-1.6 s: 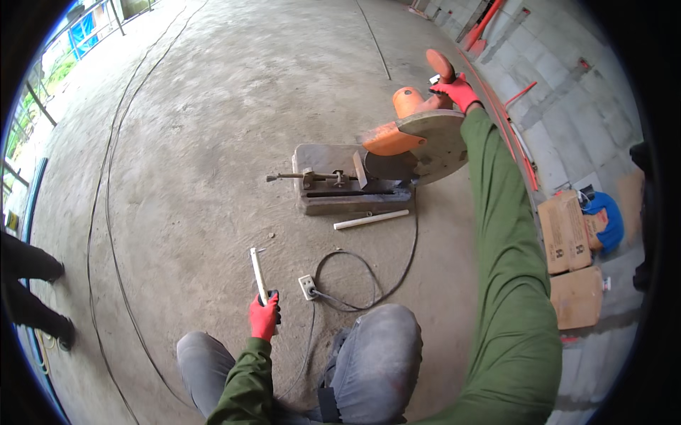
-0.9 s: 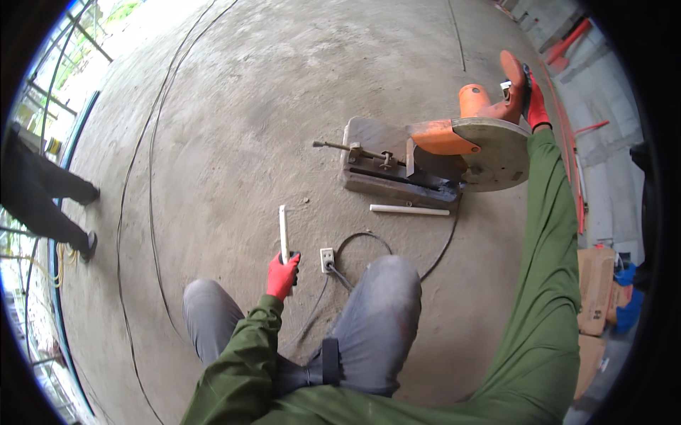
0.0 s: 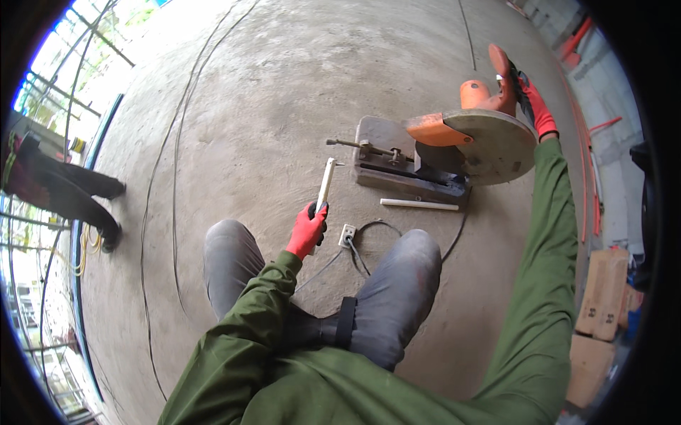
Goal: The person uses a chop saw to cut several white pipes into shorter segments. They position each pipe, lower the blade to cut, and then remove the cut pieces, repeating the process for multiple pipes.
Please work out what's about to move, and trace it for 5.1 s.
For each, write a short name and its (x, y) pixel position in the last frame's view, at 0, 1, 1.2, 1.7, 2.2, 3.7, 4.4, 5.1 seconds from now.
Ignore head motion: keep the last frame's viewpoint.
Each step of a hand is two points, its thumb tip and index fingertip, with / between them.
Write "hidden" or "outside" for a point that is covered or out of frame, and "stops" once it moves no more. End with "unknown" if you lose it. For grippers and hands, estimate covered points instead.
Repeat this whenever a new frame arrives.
white pipe segment: (323, 195) (339, 193) (340, 194) (347, 195) (375, 192) (397, 169) stops
left hand: (327, 206)/(327, 212) (338, 207)/(339, 212) (338, 208)/(339, 214) (344, 211)/(345, 216) (370, 206)/(376, 208) (392, 179)/(397, 183) (396, 178)/(399, 184) (398, 177)/(403, 184)
right hand: (514, 79)/(510, 72) (501, 84)/(501, 79) (499, 82)/(499, 82) (500, 85)/(504, 71) (417, 192)/(413, 191) (395, 190)/(385, 197) (401, 187)/(393, 204) (406, 186)/(402, 204)

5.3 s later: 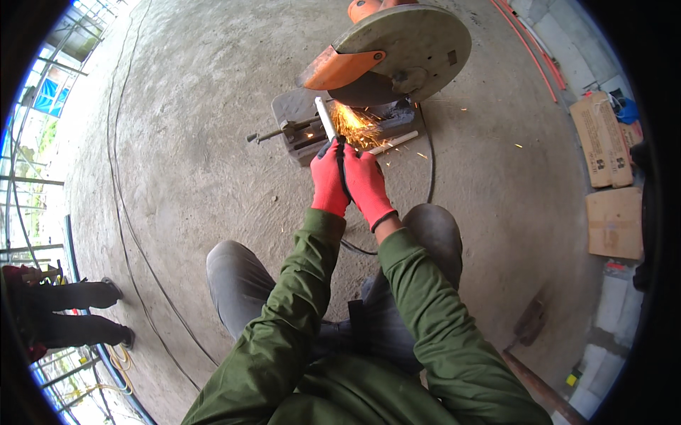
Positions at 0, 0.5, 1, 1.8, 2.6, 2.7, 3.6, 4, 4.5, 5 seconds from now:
white pipe segment: (329, 127) (328, 127) (330, 131) (325, 129) (321, 129) (321, 130) (318, 126) stops
left hand: (334, 139)/(342, 141) (334, 138)/(341, 140) (335, 148)/(340, 148) (330, 144)/(327, 132) (322, 142)/(322, 133) (322, 141)/(321, 132) (317, 135)/(312, 124) stops
right hand: (347, 144)/(356, 163) (345, 143)/(354, 161) (347, 157)/(347, 167) (340, 164)/(341, 158) (333, 166)/(329, 163) (331, 168)/(327, 165) (325, 169)/(322, 168) stops

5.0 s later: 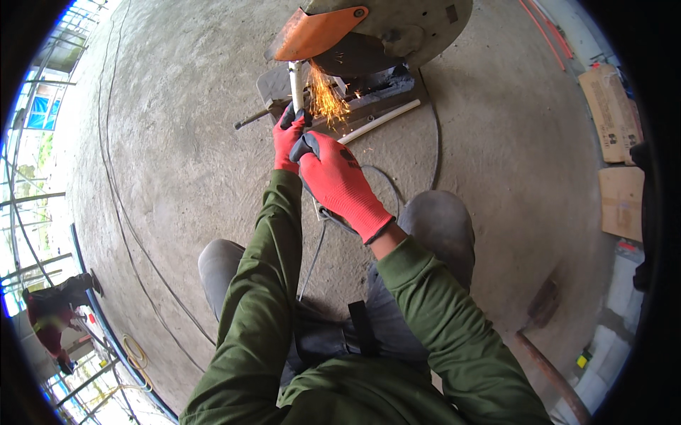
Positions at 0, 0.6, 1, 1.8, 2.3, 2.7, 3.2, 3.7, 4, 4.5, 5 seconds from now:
white pipe segment: (299, 103) (292, 104) (302, 123) (284, 95) (286, 77) (288, 78) (288, 78) (290, 86) (292, 91) (293, 91) (298, 98)
left hand: (304, 115)/(298, 101) (303, 119)/(302, 108) (314, 144)/(314, 131) (276, 103)/(278, 83) (273, 86)/(279, 69) (281, 86)/(286, 73) (284, 90)/(284, 70) (288, 101)/(286, 78) (293, 106)/(291, 84) (294, 107)/(294, 85) (304, 113)/(303, 91)
right hand: (306, 151)/(304, 150) (307, 154)/(303, 159) (311, 136)/(325, 129) (296, 156)/(307, 157) (290, 168)/(299, 167) (284, 171)/(295, 171) (284, 169)/(294, 170) stops

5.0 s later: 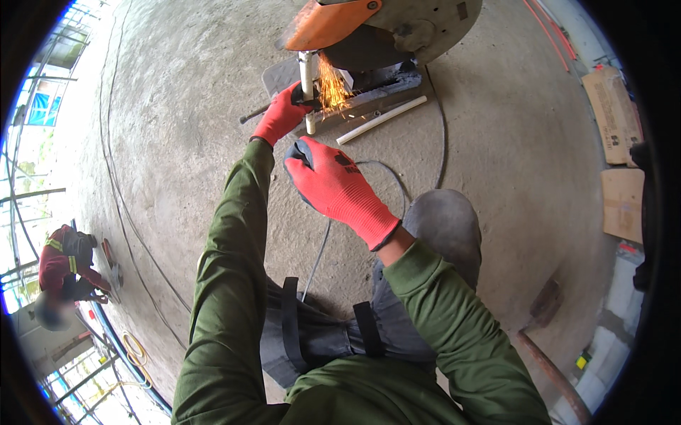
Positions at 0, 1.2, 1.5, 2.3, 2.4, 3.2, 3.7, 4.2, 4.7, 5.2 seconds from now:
white pipe segment: (308, 91) (310, 98) (350, 101) (347, 92) (359, 93) (362, 96) (350, 96) (350, 98) (355, 99) (355, 110)
left hand: (313, 107)/(313, 84) (315, 116)/(312, 97) (345, 136)/(336, 118) (315, 202)/(308, 182) (305, 197)/(297, 180) (301, 190)/(296, 176) (303, 193)/(296, 179) (303, 194)/(296, 179) (303, 195)/(297, 180) (305, 189)/(298, 177)
right hand: (293, 159)/(300, 162) (303, 143)/(311, 144) (343, 112)/(355, 113) (344, 83)/(350, 81) (350, 82)/(355, 80) (356, 84)/(357, 82) (346, 85)/(351, 83) (344, 87)/(348, 86) (348, 87)/(351, 87) (356, 88)/(353, 89)

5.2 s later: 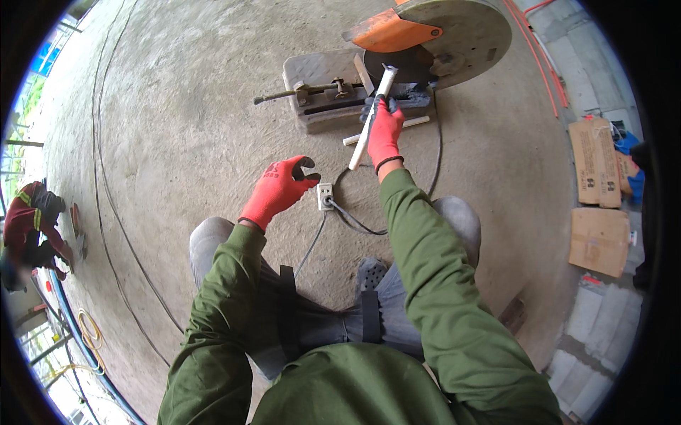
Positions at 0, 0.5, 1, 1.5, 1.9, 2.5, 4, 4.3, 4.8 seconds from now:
white pipe segment: (372, 115) (352, 108) (355, 105) (355, 102) (352, 100) (355, 100) (348, 95) (339, 88) (331, 83)
left hand: (316, 177)/(310, 165) (361, 160)/(363, 165) (364, 160)/(361, 158) (364, 159)/(362, 157) (363, 159)/(359, 155) (367, 159)/(366, 157) (329, 154)/(326, 140) (299, 173)/(300, 158) (296, 176)/(298, 163)
right hand: (379, 95)/(374, 95) (361, 87)/(341, 95) (367, 87)/(346, 105) (368, 85)/(347, 107) (365, 84)/(345, 107) (368, 84)/(349, 107) (335, 100)/(342, 99) (326, 93)/(332, 92) (321, 87)/(326, 88)

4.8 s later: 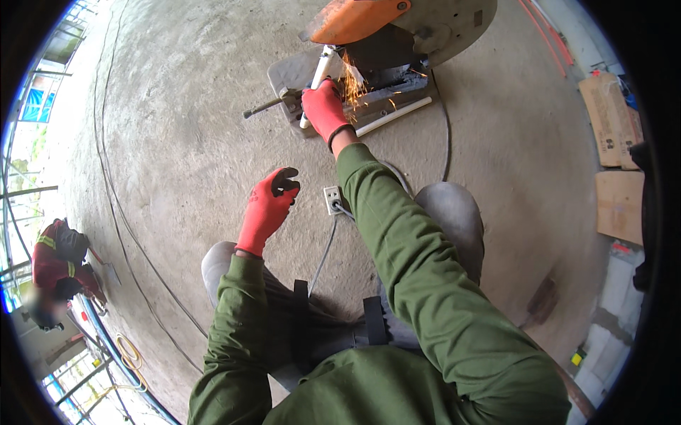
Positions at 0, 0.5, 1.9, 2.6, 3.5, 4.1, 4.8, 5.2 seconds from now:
white pipe segment: (316, 83) (316, 84) (314, 81) (316, 83) (314, 85) (319, 89) (322, 86) (288, 106)
left hand: (293, 189)/(294, 174) (293, 190)/(294, 176) (293, 193)/(294, 178) (296, 193)/(296, 179) (293, 194)/(294, 179) (298, 197)/(297, 183) (299, 192)/(299, 177) (282, 174)/(277, 161)
right hand: (306, 90)/(313, 89) (304, 91)/(314, 88) (303, 86)/(313, 83) (307, 92)/(316, 89) (306, 92)/(314, 89) (309, 100)/(317, 96) (311, 98)/(318, 95) (271, 114)/(270, 111)

